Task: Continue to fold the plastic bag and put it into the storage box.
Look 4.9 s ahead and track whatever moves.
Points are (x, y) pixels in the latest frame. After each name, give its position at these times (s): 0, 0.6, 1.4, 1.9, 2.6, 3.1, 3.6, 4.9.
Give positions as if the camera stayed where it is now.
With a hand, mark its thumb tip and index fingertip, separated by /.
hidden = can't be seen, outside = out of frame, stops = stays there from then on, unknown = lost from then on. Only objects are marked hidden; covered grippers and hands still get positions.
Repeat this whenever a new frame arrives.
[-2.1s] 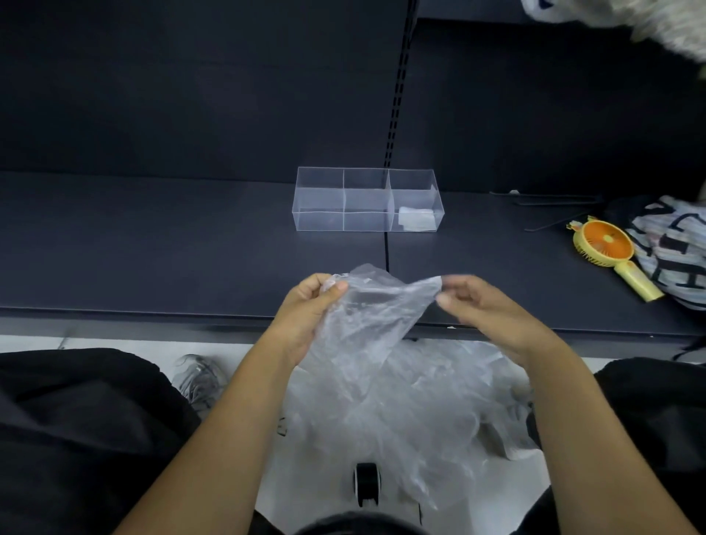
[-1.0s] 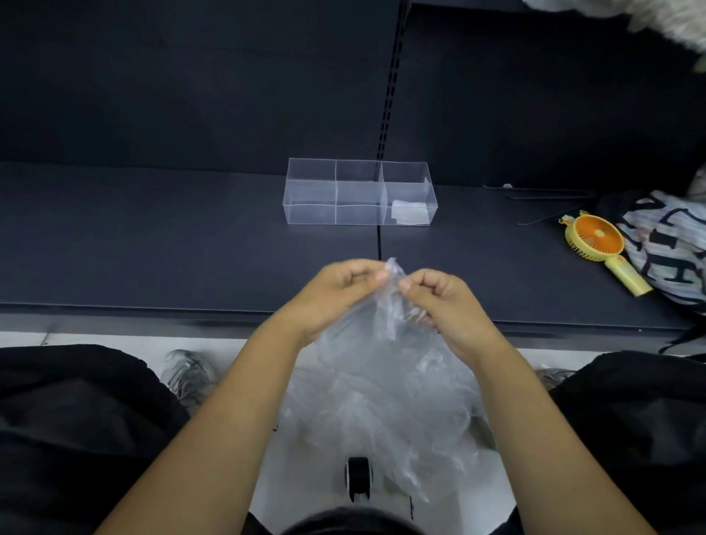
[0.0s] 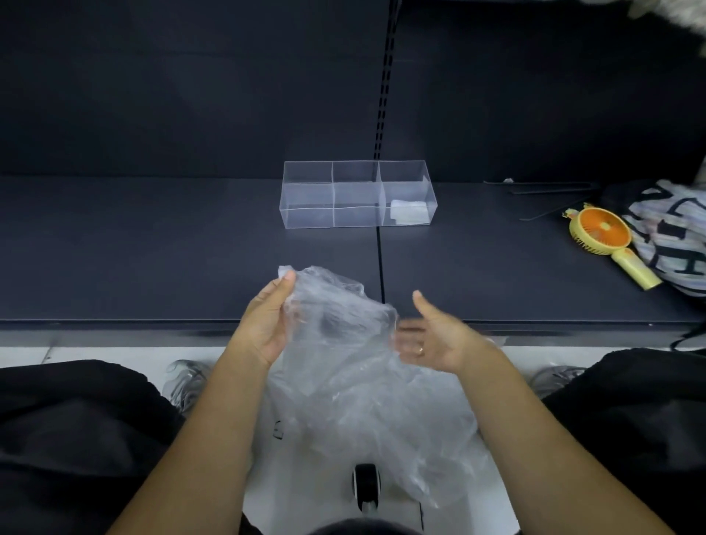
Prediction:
translucent plastic bag: (336, 322) (338, 318) (344, 326) (351, 309) (346, 285) (353, 286) (353, 291) (362, 294)
left hand: (298, 271)/(306, 274) (284, 281)/(288, 284) (284, 289)/(284, 292) (289, 275)/(287, 278) (296, 300)/(314, 319) (301, 304)/(299, 309) (299, 321)/(297, 324) (334, 291)/(310, 266)
right hand: (408, 295)/(393, 323) (430, 287)/(432, 284) (427, 292)/(429, 320) (449, 265)/(450, 272) (384, 310)/(377, 310) (415, 293)/(432, 310) (461, 286)/(467, 310) (429, 288)/(455, 271)

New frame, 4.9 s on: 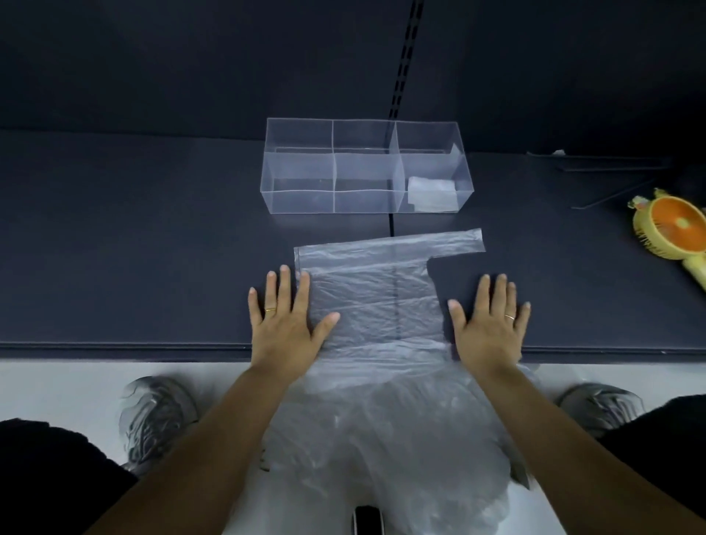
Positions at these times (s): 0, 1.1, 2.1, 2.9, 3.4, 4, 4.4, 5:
translucent plastic bag: (370, 309) (363, 295) (352, 274) (337, 272) (351, 273) (362, 287) (364, 284) (369, 281)
left hand: (333, 310)/(302, 270) (296, 356)/(328, 340) (284, 245)/(277, 267) (322, 284)/(298, 248) (357, 324)/(348, 270) (347, 337)/(356, 320) (299, 297)/(301, 294) (338, 305)/(328, 270)
right hand: (455, 301)/(488, 278) (429, 369)/(425, 344) (459, 247)/(457, 258) (339, 280)/(361, 245) (396, 317)/(399, 305) (370, 337)/(377, 279) (400, 286)/(403, 292) (405, 269)/(402, 283)

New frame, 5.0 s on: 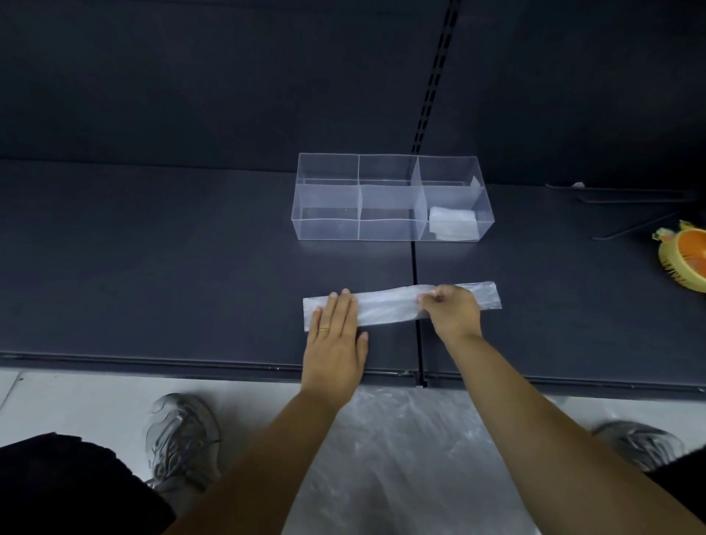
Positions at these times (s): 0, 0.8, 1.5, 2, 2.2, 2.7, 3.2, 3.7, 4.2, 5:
translucent plastic bag: (392, 306) (397, 306) (407, 324) (392, 328) (376, 309) (371, 321) (368, 317) (359, 311) stops
left hand: (362, 329)/(353, 294) (368, 338)/(351, 302) (399, 359)/(379, 305) (454, 330)/(462, 320) (395, 300)/(414, 298) (321, 279)/(330, 278) (389, 343)/(398, 326) (346, 296)/(356, 307) (361, 326)/(342, 286) (365, 332)/(325, 288)
right hand: (427, 295)/(424, 309) (479, 295)/(483, 272) (491, 348)/(497, 343) (485, 272)/(455, 291) (428, 294)/(406, 313) (409, 335)/(410, 328) (399, 327)/(399, 318) (378, 315)/(375, 314) (372, 312)/(373, 309) (372, 317)/(381, 300)

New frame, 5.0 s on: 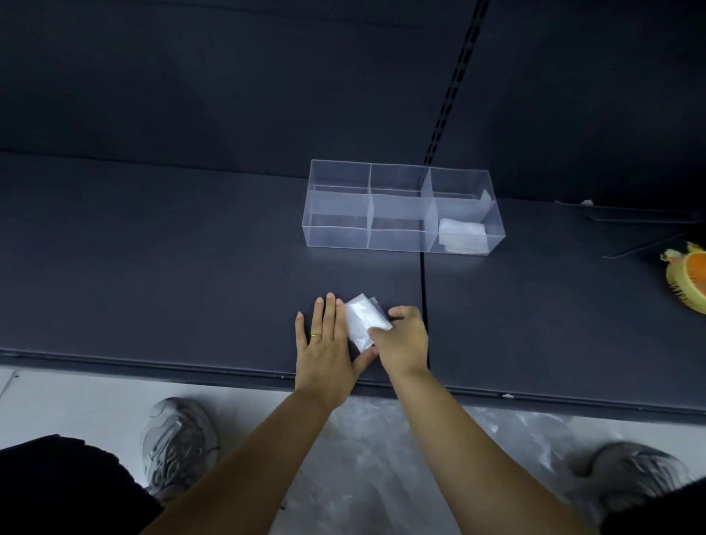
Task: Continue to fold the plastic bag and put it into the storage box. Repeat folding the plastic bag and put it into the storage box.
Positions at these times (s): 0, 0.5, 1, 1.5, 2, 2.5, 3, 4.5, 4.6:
translucent plastic bag: (366, 320) (464, 220) (459, 233) stops
translucent plastic bag: hidden hidden hidden hidden (463, 493) (536, 482) (503, 398) (370, 377) (361, 365)
left hand: (373, 344)/(333, 296) (377, 321)/(348, 288) (375, 320)/(348, 291) (373, 323)/(348, 287) (366, 359)/(341, 322) (534, 436)/(470, 349) (433, 373)/(431, 387) (304, 298)/(310, 300) (299, 300)/(304, 301)
right hand: (379, 328)/(388, 311) (481, 215)/(490, 207) (481, 223)/(477, 229) (478, 346)/(477, 358) (485, 425)/(512, 456) (581, 381)/(571, 401) (635, 371)/(635, 395) (523, 354)/(519, 355) (502, 349)/(498, 350)

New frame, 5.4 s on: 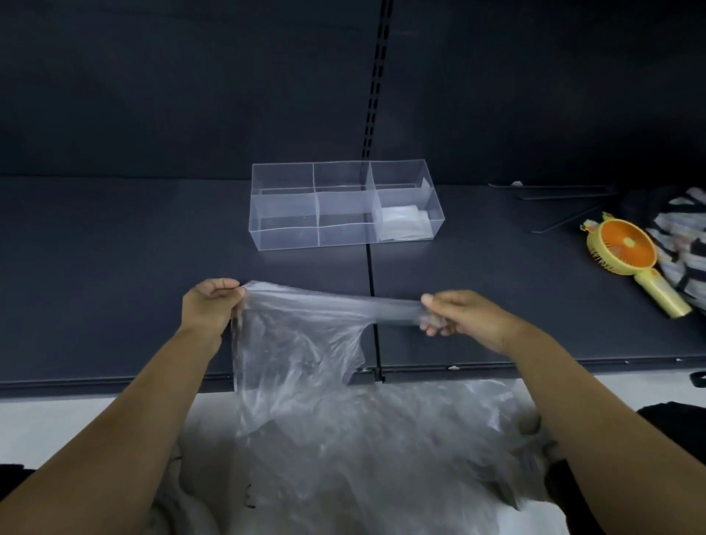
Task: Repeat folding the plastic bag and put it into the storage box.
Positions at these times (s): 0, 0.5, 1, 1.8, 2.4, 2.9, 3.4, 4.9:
translucent plastic bag: (307, 342) (320, 301) (317, 301) (332, 318) (333, 317) (337, 321) (340, 317) (329, 298)
left hand: (240, 291)/(237, 286) (253, 262)/(252, 271) (290, 316)/(287, 325) (276, 358)/(272, 362) (277, 314)/(269, 302) (308, 311)/(285, 278) (314, 293)/(288, 260) (263, 278)/(261, 289)
right hand: (419, 302)/(428, 325) (452, 271)/(451, 273) (319, 362)/(345, 355) (450, 352)/(460, 350) (404, 328)/(413, 299) (398, 306)/(426, 281) (367, 286)/(385, 256) (429, 269)/(429, 280)

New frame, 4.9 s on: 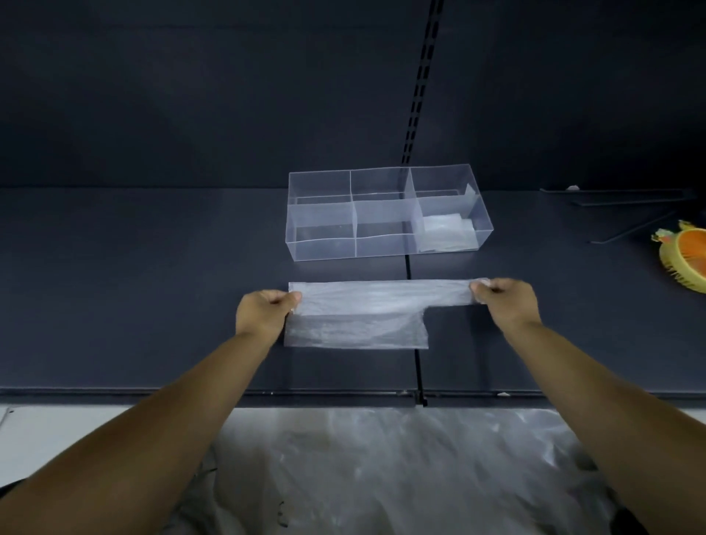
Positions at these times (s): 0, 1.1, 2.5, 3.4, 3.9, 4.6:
translucent plastic bag: (366, 312) (361, 315) (380, 311) (382, 308) (385, 308) (393, 314)
left hand: (299, 290)/(297, 302) (332, 334)/(296, 292) (344, 328)/(349, 331) (347, 333)/(322, 296) (348, 335)/(323, 297) (346, 334)/(329, 295)
right hand: (475, 283)/(475, 296) (394, 310)/(417, 275) (408, 329)/(404, 331) (420, 297)/(427, 284) (413, 318)/(437, 282) (484, 317)/(485, 315)

